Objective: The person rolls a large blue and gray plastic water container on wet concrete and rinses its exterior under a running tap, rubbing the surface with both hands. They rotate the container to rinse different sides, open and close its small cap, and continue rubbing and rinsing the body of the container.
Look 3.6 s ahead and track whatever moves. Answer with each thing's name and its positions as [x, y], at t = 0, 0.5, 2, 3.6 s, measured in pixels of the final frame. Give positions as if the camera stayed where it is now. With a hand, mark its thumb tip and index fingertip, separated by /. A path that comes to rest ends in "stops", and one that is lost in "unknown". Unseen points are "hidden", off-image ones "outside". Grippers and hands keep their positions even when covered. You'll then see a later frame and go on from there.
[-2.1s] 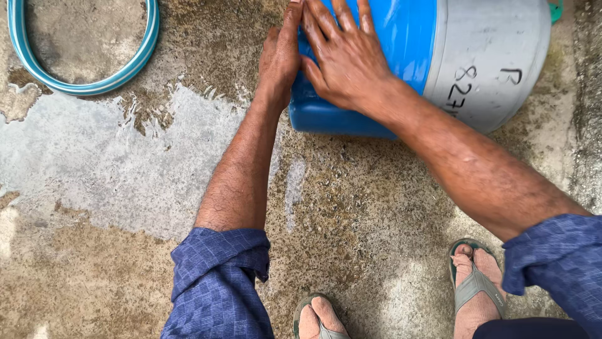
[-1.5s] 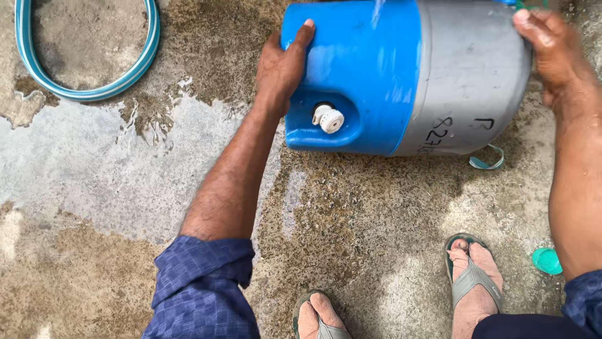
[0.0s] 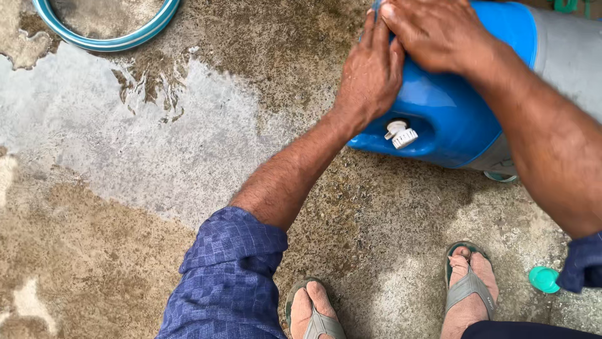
blue and gray plastic water container: [499, 89] [499, 88] [490, 91] [479, 67]
left hand: [398, 42]/[379, 5] [394, 33]/[372, 9] [368, 38]/[359, 24] [378, 5]/outside

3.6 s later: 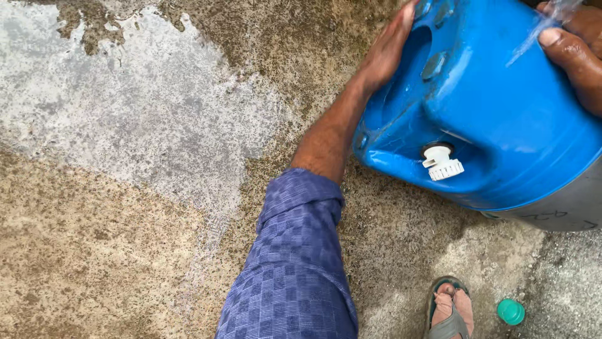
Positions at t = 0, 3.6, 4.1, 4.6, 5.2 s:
blue and gray plastic water container: [513, 108] [523, 124] [533, 142] [516, 143] [504, 137]
left hand: [413, 4]/outside [410, 18]/[418, 38] [494, 64]/[480, 6] outside [402, 1]/[387, 12]

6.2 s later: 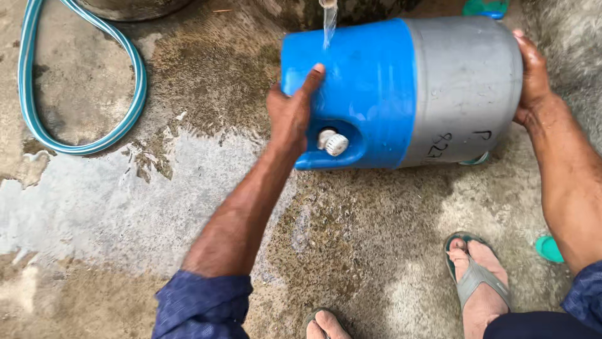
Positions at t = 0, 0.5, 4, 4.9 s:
blue and gray plastic water container: [403, 92] [313, 105] [295, 80] [298, 77]
left hand: [319, 69]/[301, 78] [218, 73]/[210, 96] unknown
right hand: [519, 28]/[478, 35] [391, 11]/[367, 39] [368, 46]/[372, 14] [398, 32]/[390, 14]

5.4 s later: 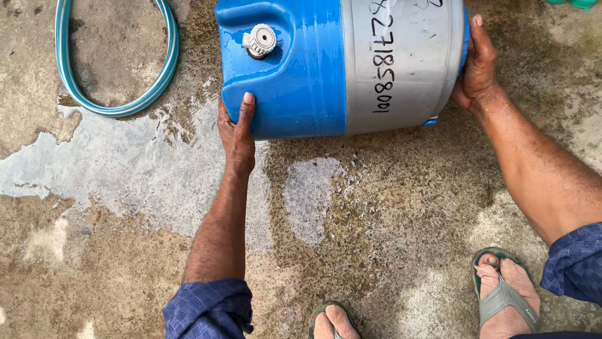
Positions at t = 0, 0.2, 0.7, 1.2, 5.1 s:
blue and gray plastic water container: [342, 58] [343, 57] [336, 66] [347, 87] [326, 64]
left hand: [246, 97]/[237, 83] [242, 96]/[236, 83] [229, 60]/[225, 72] [239, 46]/[212, 72] outside
right hand: [478, 21]/[436, 15] [468, 30]/[424, 31] [463, 20]/[421, 25] [460, 36]/[435, 53] [482, 33]/[464, 20]

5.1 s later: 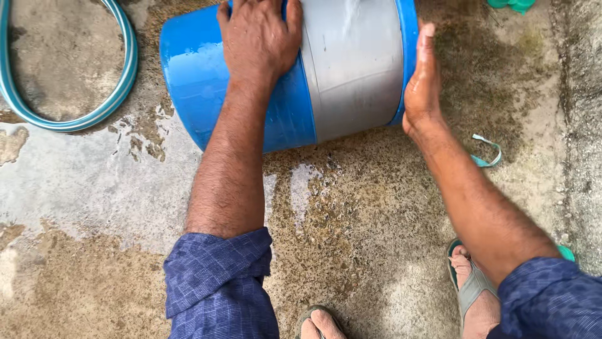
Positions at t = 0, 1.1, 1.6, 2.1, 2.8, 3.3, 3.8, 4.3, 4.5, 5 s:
blue and gray plastic water container: [293, 68] [298, 72] [296, 76] [295, 84] [276, 67] [270, 76] [272, 83] [272, 82] [263, 105] [260, 108]
left hand: [293, 1]/outside [239, 74]/[201, 33] [297, 111]/[253, 64] [353, 152]/[352, 112] [351, 125]/[336, 69] [340, 106]/[333, 53] [242, 65]/[210, 26] [163, 56]/[137, 70] [158, 65]/[122, 91] [317, 79]/[279, 31]
right hand: [437, 34]/[420, 23] [393, 70]/[410, 40] [423, 41]/[411, 39] [419, 38]/[381, 35] [398, 34]/[370, 44] [396, 59]/[357, 88] [378, 96]/[397, 57] [385, 76]/[375, 54] [384, 70]/[354, 78] [373, 53]/[341, 72]

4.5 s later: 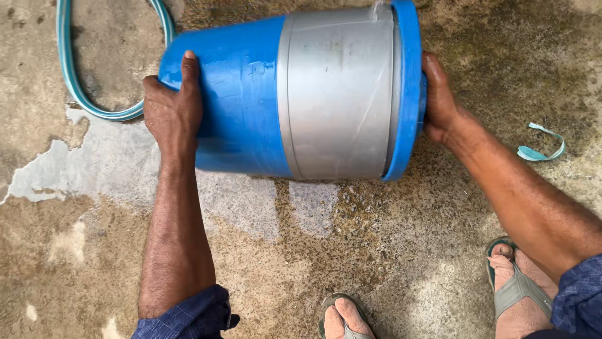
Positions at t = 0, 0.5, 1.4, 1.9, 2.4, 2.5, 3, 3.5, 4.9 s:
blue and gray plastic water container: [292, 94] [289, 98] [281, 75] [274, 72] [277, 63] [275, 65] [274, 69] [287, 62] [290, 73]
left hand: [192, 57]/[162, 83] [346, 67]/[307, 17] outside [336, 33]/outside [289, 51]/[262, 16] [288, 53]/[261, 17] [288, 53]/[260, 17] [294, 61]/[265, 24] [300, 87]/[268, 49]
right hand: [423, 53]/[390, 61] [412, 34]/[376, 55] [377, 18]/outside [349, 16]/outside [335, 135]/[304, 105] [347, 133]/[315, 99] [398, 131]/[397, 126] [394, 82]/[384, 29] [356, 61]/[364, 20]

